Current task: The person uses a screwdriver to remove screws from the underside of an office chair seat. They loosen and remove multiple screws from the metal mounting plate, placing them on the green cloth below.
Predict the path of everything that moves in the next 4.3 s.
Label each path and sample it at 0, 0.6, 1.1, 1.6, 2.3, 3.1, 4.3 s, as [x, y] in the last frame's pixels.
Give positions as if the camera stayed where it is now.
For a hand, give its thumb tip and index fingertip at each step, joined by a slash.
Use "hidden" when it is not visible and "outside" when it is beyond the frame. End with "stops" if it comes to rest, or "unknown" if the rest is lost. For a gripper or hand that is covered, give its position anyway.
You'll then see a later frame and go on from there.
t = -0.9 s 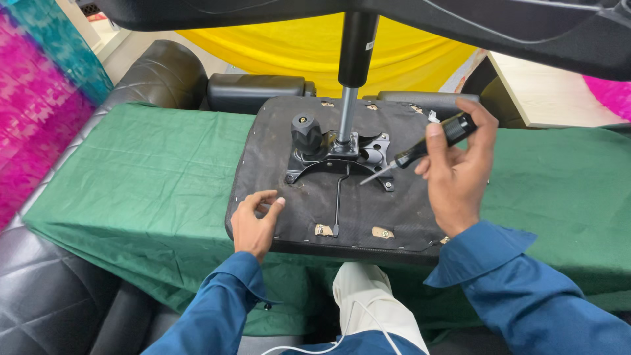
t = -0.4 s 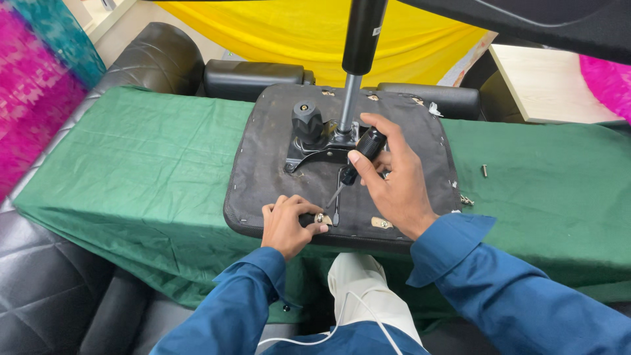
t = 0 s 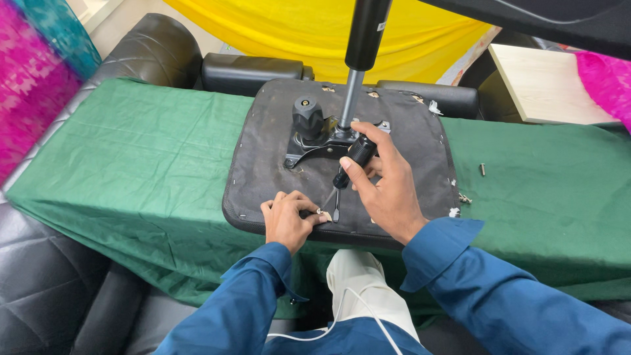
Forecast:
black-handled screwdriver: [346, 173] [334, 173] [335, 165] [333, 173] [330, 175] [336, 179] [340, 179]
right hand: [345, 165]/[355, 127] [342, 163]/[334, 127] [343, 158]/[333, 124] [341, 166]/[327, 137] [329, 161]/[324, 136] [331, 170]/[326, 146] [338, 167]/[337, 143]

